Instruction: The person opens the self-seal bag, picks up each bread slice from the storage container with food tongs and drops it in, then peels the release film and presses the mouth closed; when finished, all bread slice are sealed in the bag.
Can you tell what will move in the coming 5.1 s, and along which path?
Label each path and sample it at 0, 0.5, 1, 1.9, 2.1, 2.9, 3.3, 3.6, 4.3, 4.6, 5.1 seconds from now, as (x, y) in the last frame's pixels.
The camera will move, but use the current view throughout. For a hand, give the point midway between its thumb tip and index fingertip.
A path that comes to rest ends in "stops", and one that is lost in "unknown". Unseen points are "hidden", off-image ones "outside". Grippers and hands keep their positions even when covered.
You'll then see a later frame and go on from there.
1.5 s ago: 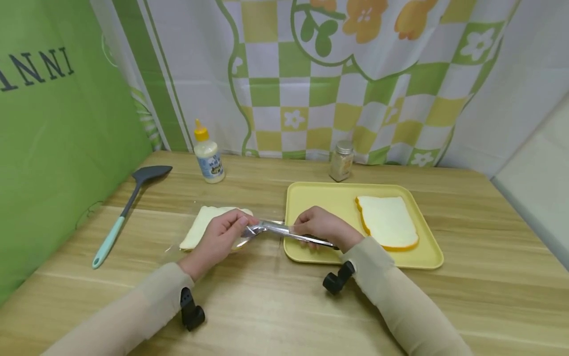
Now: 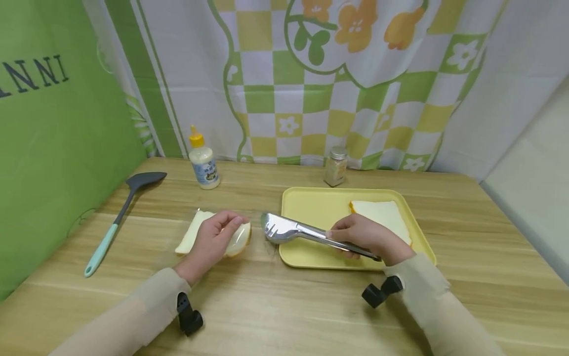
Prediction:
metal food tongs: (318, 236) (344, 233) (390, 234) (440, 221) (439, 220) (434, 223) (433, 225) (432, 228) (424, 226) (423, 234) (418, 229)
white bread slice: (380, 223) (380, 223) (380, 223) (380, 223) (380, 223) (380, 223) (379, 232) (376, 236) (373, 238) stops
right hand: (331, 239) (358, 239) (403, 240) (449, 226) (449, 224) unknown

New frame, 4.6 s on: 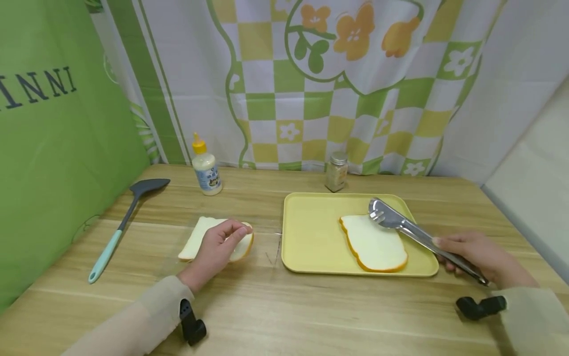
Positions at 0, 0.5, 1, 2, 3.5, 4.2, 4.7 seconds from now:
metal food tongs: (424, 237) (419, 233) (399, 230) (372, 241) (375, 238) (388, 241) (381, 243)
white bread slice: (374, 242) (370, 241) (360, 240) (351, 233) (338, 219) (337, 217) (319, 221)
right hand: (436, 247) (429, 241) (409, 233) (386, 248) (392, 243) (401, 249) (394, 248)

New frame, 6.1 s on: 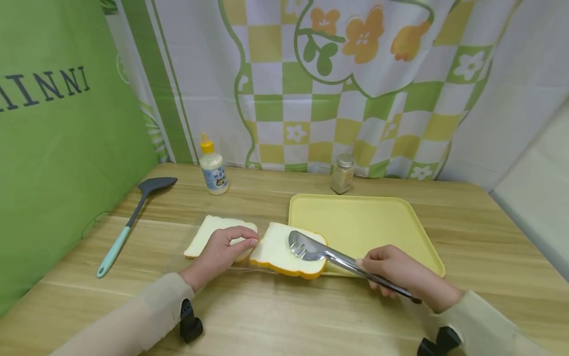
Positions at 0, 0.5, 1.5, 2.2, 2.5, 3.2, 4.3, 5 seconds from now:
metal food tongs: (350, 264) (337, 262) (322, 258) (309, 250) (301, 248) (291, 247) (274, 244) (294, 246)
white bread slice: (221, 237) (221, 237) (221, 237) (221, 237) (221, 237) (221, 237) (221, 237) (240, 253)
white bread slice: (289, 250) (278, 250) (264, 247) (251, 244) (243, 243) (234, 241) (223, 237) (238, 239)
clear self-seal bag: (229, 242) (229, 241) (229, 242) (229, 242) (229, 242) (229, 242) (232, 245) (241, 243)
left hand: (263, 239) (261, 237) (262, 235) (264, 236) (266, 237) (259, 235) (260, 232) (258, 222)
right hand: (362, 269) (349, 266) (334, 260) (319, 253) (311, 250) (301, 249) (288, 246) (310, 251)

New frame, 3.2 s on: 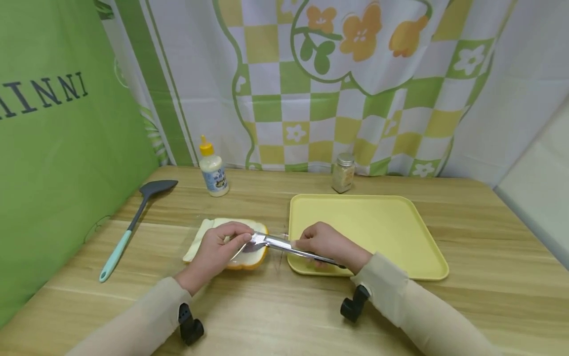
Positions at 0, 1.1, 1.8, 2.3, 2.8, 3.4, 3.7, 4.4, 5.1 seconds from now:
metal food tongs: (292, 248) (273, 245) (294, 247) (310, 247) (348, 242) (399, 240) (425, 235) (465, 239) (466, 243)
white bread slice: (212, 239) (212, 239) (238, 256) (231, 251) stops
white bread slice: (234, 243) (222, 239) (238, 241) (229, 233) stops
clear self-seal bag: (229, 244) (231, 247) (241, 245) (235, 242) stops
left hand: (259, 237) (260, 234) (257, 223) (244, 219) (249, 225) (253, 230) stops
right hand: (302, 250) (289, 247) (311, 251) (328, 251) (364, 247) (413, 247) (439, 244) (481, 244) (474, 246)

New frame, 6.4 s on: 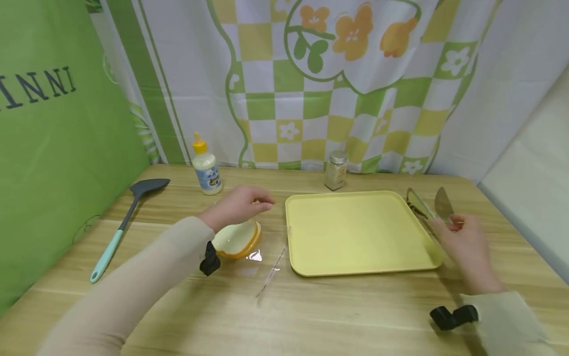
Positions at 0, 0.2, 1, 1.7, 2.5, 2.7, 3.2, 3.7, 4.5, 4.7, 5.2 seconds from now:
thin release film strip: (275, 268) (275, 268) (275, 268) (272, 261) (273, 255) stops
left hand: (277, 205) (282, 214) (284, 224) (281, 220) (276, 217) stops
right hand: (443, 218) (421, 212) (332, 211) (287, 217) (286, 217) (284, 215) (284, 212) (287, 218) (285, 211) (284, 211) (284, 216)

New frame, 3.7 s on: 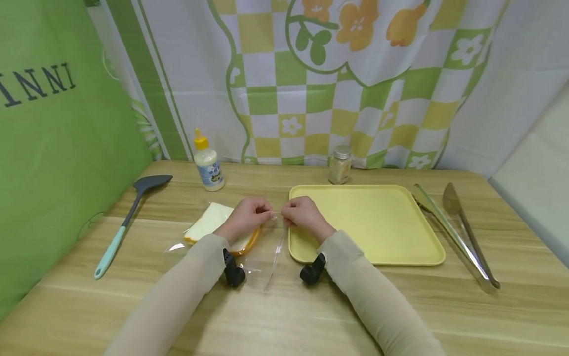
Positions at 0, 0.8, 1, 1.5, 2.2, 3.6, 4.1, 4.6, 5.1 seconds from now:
thin release film strip: (276, 253) (275, 252) (276, 253) (275, 253) (276, 252) (300, 248) (318, 262) (329, 264) (334, 266)
left hand: (278, 214) (277, 213) (277, 213) (277, 213) (274, 210) (269, 204) stops
right hand: (290, 215) (287, 208) (286, 208) (286, 213) (289, 215) (336, 242) (357, 255) (373, 265) (382, 275)

